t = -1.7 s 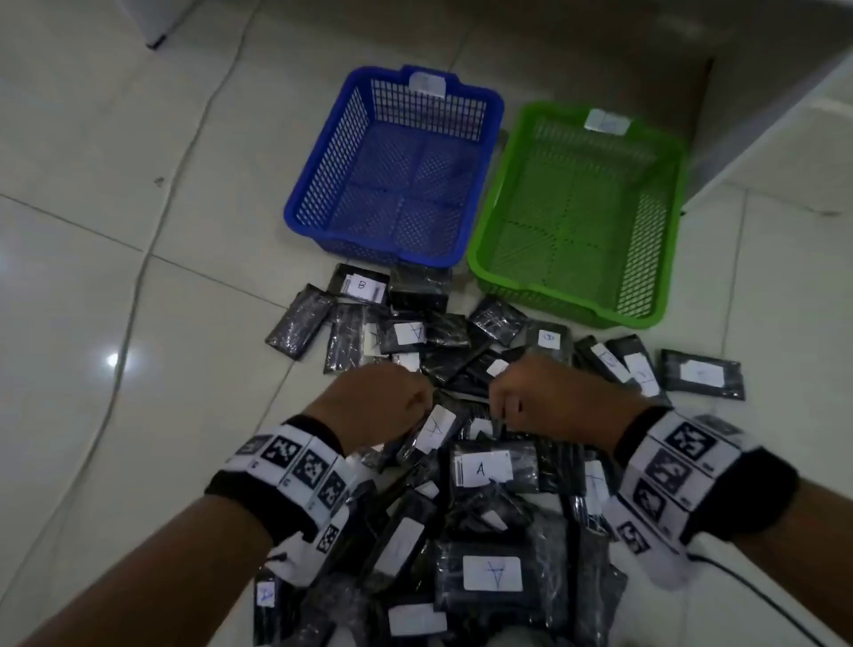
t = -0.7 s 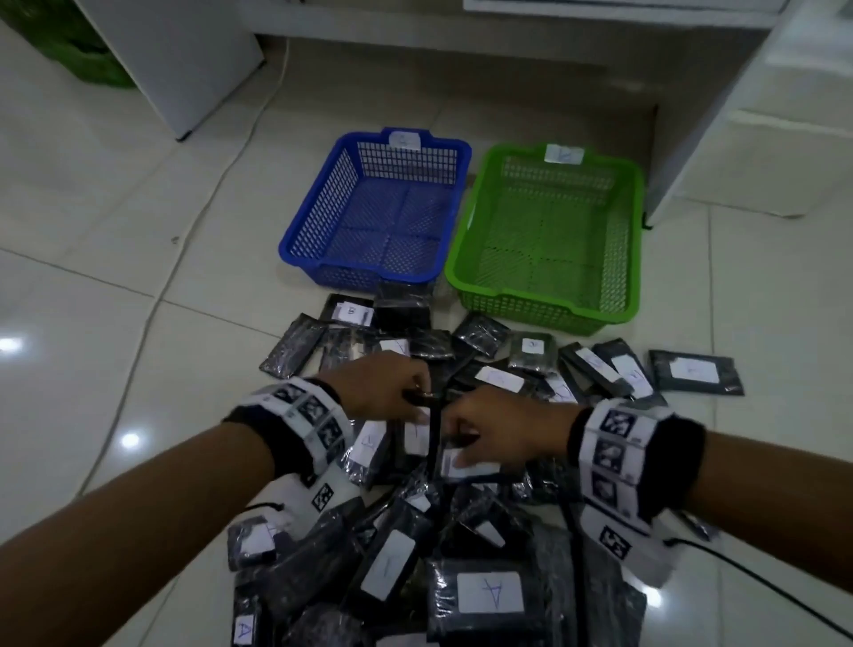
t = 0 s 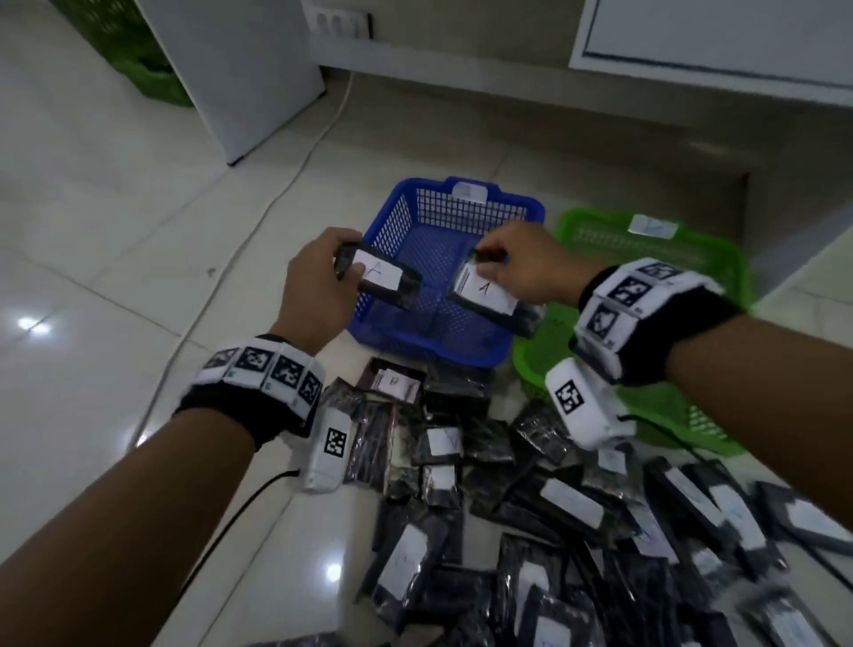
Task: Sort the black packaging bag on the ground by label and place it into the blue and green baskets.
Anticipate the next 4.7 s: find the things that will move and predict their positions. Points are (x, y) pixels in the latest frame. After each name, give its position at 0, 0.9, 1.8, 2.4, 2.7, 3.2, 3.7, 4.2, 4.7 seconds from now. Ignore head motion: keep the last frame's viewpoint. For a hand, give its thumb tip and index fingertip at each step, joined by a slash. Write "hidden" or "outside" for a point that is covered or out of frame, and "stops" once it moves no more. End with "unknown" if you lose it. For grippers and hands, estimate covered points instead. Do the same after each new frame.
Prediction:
black bag labelled A: (378, 273) (396, 324) stops
black bag labelled A: (493, 296) (456, 346) stops
small black bag labelled A: (440, 442) (442, 447) (293, 435) (340, 322) (399, 266) (382, 276) stops
shiny black bag labelled A: hidden hidden hidden (464, 304) (472, 281) (465, 305) stops
black bag with printed B label: (393, 383) (393, 383) (393, 383) (393, 383) (393, 383) (393, 383) (404, 398) (421, 346) (590, 380)
long black bag labelled A: hidden hidden hidden (451, 465) (451, 465) (451, 465) (500, 397) (561, 314) (724, 314)
left hand: (355, 267)/(354, 237) (448, 480)/(433, 396) (264, 456)/(276, 440) (300, 312)/(312, 303) (365, 257)/(372, 247) (388, 375)/(389, 365) (402, 412)/(393, 374) (422, 336)/(425, 325) (582, 342)/(611, 330)
right hand: (479, 266)/(497, 277) (486, 460)/(484, 449) (438, 467)/(405, 460) (472, 298)/(489, 300) (476, 277)/(505, 257) (460, 381)/(456, 376) (462, 485)/(422, 467) (603, 301)/(614, 294) (775, 321)/(797, 315)

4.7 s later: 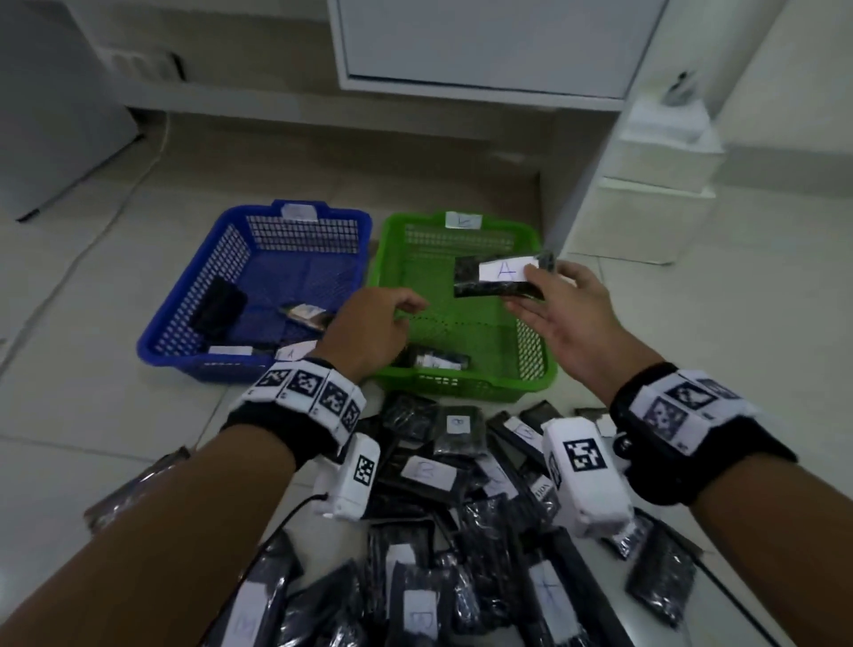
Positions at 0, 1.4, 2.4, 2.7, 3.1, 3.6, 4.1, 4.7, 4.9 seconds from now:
narrow black bag labelled A: hidden (178, 491) (238, 290) (270, 310) stops
black bag labelled B: (249, 607) (251, 622) (363, 310) (424, 294) (434, 341) stops
black bag labelled B: hidden hidden (348, 445) (348, 445) (348, 445) (359, 442) (357, 434) (354, 331) (385, 314)
black bag labelled B: (426, 474) (426, 474) (426, 474) (426, 474) (426, 474) (426, 491) (441, 476) (469, 339) (473, 322)
left hand: (403, 323)/(425, 307) (129, 533)/(146, 518) (200, 320)/(202, 295) (255, 357)/(256, 340) (322, 516)/(333, 475) (382, 508)/(371, 469) (337, 446)/(339, 440) (350, 346)/(349, 324) (379, 325)/(381, 303)
right hand: (526, 269)/(546, 263) (241, 620)/(240, 563) (391, 316)/(399, 314) (437, 305)/(441, 308) (387, 439)/(389, 429) (434, 544)/(444, 474) (435, 543)/(451, 455) (447, 372)/(487, 355) (453, 344)/(480, 328)

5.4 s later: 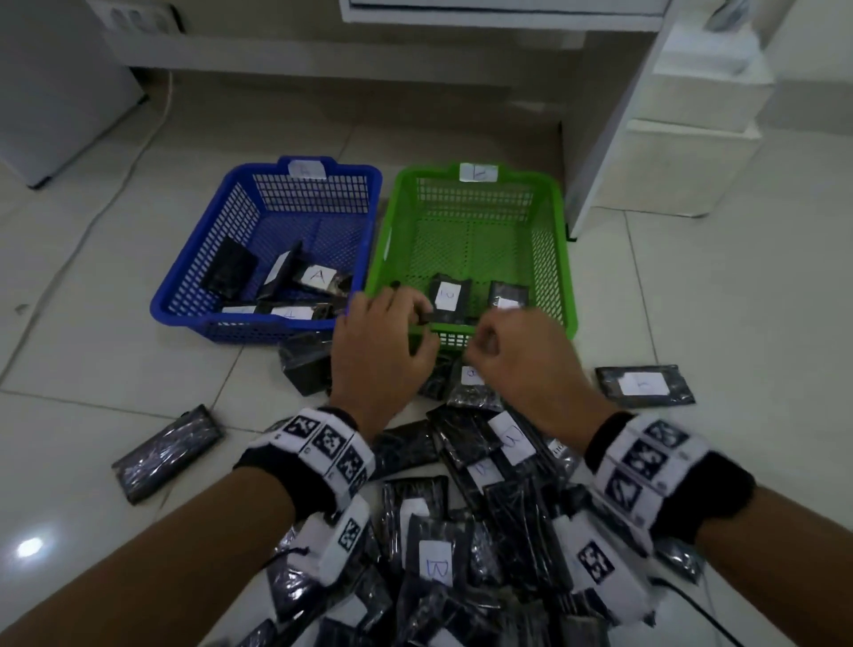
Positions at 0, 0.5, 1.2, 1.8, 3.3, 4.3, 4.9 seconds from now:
black bag labelled B: (399, 287) (404, 306) (404, 306) hidden hidden hidden hidden
small grey bag labelled B: (473, 383) (474, 378) (431, 360) (433, 291) hidden hidden hidden
long black bag labelled B: (512, 439) (508, 435) (520, 424) (496, 285) hidden hidden hidden
small shiny black bag: (418, 376) (418, 376) (418, 376) (418, 376) (427, 289) (410, 278) (410, 278)
black bag labelled B: (534, 397) (534, 397) (534, 397) (534, 397) (482, 279) (515, 292) (515, 292)
thick black boxy package: (307, 362) (307, 362) (307, 362) (307, 362) (307, 362) (307, 362) (297, 416)
left hand: (427, 333)/(427, 315) (493, 383)/(455, 403) (416, 352)/(415, 336) (416, 284)/(398, 260) (404, 298)/(397, 256) (315, 387)/(312, 324) (297, 463)/(297, 409)
right hand: (468, 344)/(481, 353) (500, 439)/(546, 437) (505, 427)/(513, 412) (500, 266)/(526, 263) (493, 267)/(507, 258) (429, 355)/(422, 357) (349, 457)/(353, 407)

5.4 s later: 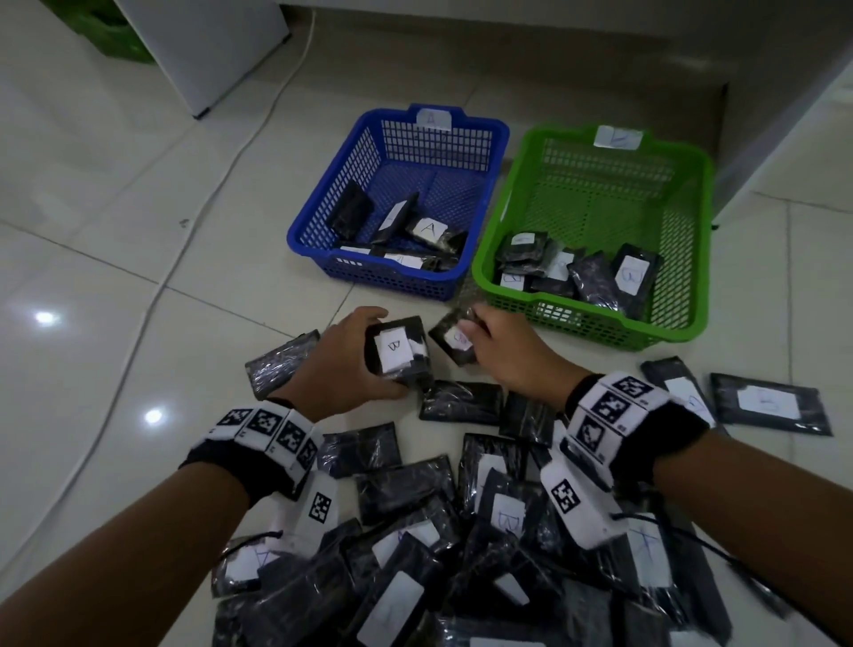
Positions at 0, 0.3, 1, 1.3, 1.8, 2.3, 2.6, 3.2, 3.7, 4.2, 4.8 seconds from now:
thick black boxy package: (399, 351) (407, 307) (512, 226) (549, 196) stops
small shiny bag labelled B: (457, 336) (477, 289) (605, 249) (605, 249) (605, 249) hidden hidden hidden hidden hidden hidden
black bag labelled B: (461, 402) (461, 402) (461, 402) (469, 399) (450, 361) (527, 256) (556, 223) (566, 251) stops
black bag labelled B: (528, 418) (528, 418) (528, 418) (524, 409) (528, 357) (632, 221) (628, 209) (616, 245) stops
black bag labelled A: (489, 463) (489, 463) (489, 463) (489, 463) (489, 463) (489, 463) (489, 463) (489, 463) (488, 460) (457, 384) (424, 196)
black bag labelled B: (563, 450) (563, 450) (563, 450) (563, 450) (563, 450) (563, 450) (563, 450) (563, 450) (551, 448) (548, 379) (567, 265)
left hand: (408, 392)/(388, 316) (428, 330)/(400, 280) (550, 264)/(546, 242) (476, 430)/(485, 388) (428, 342)/(449, 345) (493, 228)/(508, 229) (539, 208)/(545, 203) (563, 318)/(573, 314) (495, 465)/(481, 450) (459, 338)/(457, 340) (407, 209)/(395, 206)
right hand: (460, 321)/(468, 339) (490, 264)/(487, 275) (593, 266)/(585, 260) (514, 436)/(509, 388) (548, 331)/(548, 344) (646, 215)/(664, 218) (646, 211)/(674, 198) (608, 304)/(593, 301) (541, 456)/(570, 430) (557, 355)/(563, 351) (593, 257)/(608, 240)

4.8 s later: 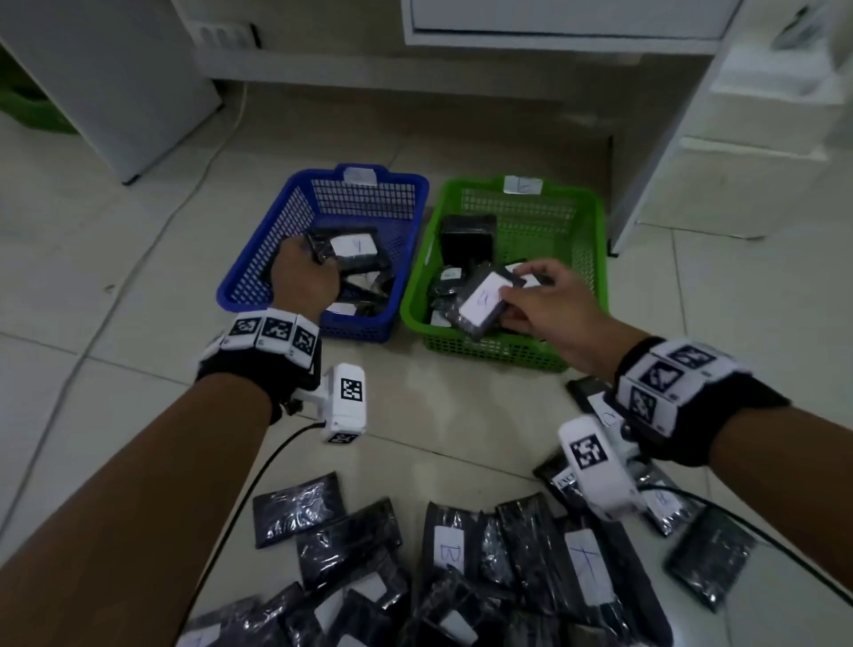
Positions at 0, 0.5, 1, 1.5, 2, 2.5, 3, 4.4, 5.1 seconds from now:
black bag labelled A: (349, 247) (339, 286) stops
black bag labelled B: (482, 300) (522, 284) (538, 303) (538, 303) (538, 303) (538, 303) (538, 303) hidden hidden
black bag labelled B: (449, 544) (449, 544) (449, 546) (425, 495) (403, 419) (413, 381) (465, 271) (463, 317) (463, 317)
shiny black bag labelled B: (533, 547) (533, 547) (533, 547) (525, 530) (491, 431) (490, 440) (509, 403) (544, 309) (544, 309)
black bag with red B and printed label: (572, 473) (572, 473) (572, 473) (572, 473) (572, 473) (572, 473) (572, 473) (563, 437) (449, 378)
long black bag labelled B: (608, 414) (608, 414) (608, 414) (608, 414) (608, 414) (608, 414) (608, 414) (597, 415) (547, 375)
left hand: (333, 261)/(323, 258) (416, 333)/(421, 307) (468, 537)/(463, 510) (421, 460)/(419, 465) (381, 388)/(379, 402) (379, 358)/(386, 369) (429, 263)/(425, 244) (561, 442)/(561, 447) (423, 331)/(445, 357)
right hand: (502, 291)/(513, 275) (532, 281)/(544, 280) (542, 434)/(525, 419) (519, 522)/(510, 491) (528, 452)/(515, 453) (515, 481)/(510, 446) (550, 406)/(534, 382) (600, 441)/(616, 421) (549, 396)/(548, 368)

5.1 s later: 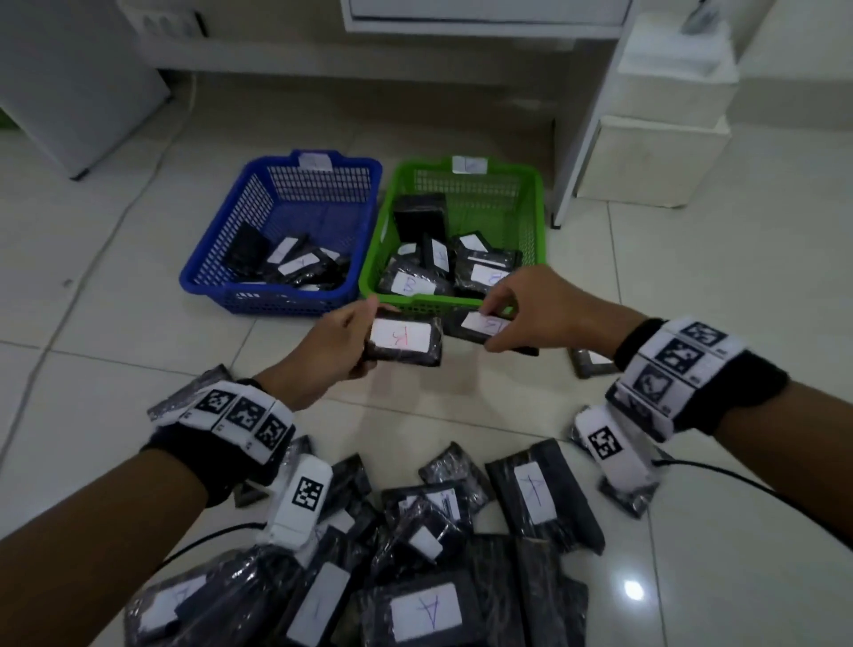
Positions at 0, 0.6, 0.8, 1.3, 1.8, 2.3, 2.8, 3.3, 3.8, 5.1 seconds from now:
black bag with red B and printed label: (403, 337) (429, 263) (428, 261) stops
long black bag labelled B: (486, 327) (480, 286) (488, 295) stops
small shiny bag labelled B: (595, 428) (595, 428) (595, 428) (604, 435) (510, 286) (497, 267) (485, 249) (485, 249) (485, 249) hidden
flat black bag labelled B: (596, 360) (596, 360) (596, 360) (603, 355) (580, 263) (511, 246) (517, 255) (517, 255) (517, 255) hidden
large black bag labelled A: (544, 495) (544, 495) (544, 495) (544, 495) (544, 495) (544, 495) (544, 495) (549, 493) (483, 372) (333, 232)
glossy black bag labelled B: (630, 491) (630, 491) (630, 491) (630, 491) (630, 491) (630, 491) (630, 491) (626, 483) (584, 341) (473, 230)
left hand: (376, 295)/(397, 318) (415, 244)/(424, 233) (441, 248)/(441, 230) (591, 451)/(619, 423) (511, 309)/(504, 275) (462, 255)/(451, 222) (536, 460)/(541, 417) (538, 498)/(519, 454) (450, 356)/(444, 343) (337, 234)/(327, 207)
right hand: (489, 345)/(489, 322) (493, 298)/(483, 289) (522, 281)/(519, 269) (615, 373)/(612, 351) (577, 253)/(584, 249) (518, 235)/(524, 230) (560, 368)/(572, 351) (615, 516)/(619, 440) (590, 319)/(577, 331) (484, 215)/(496, 210)

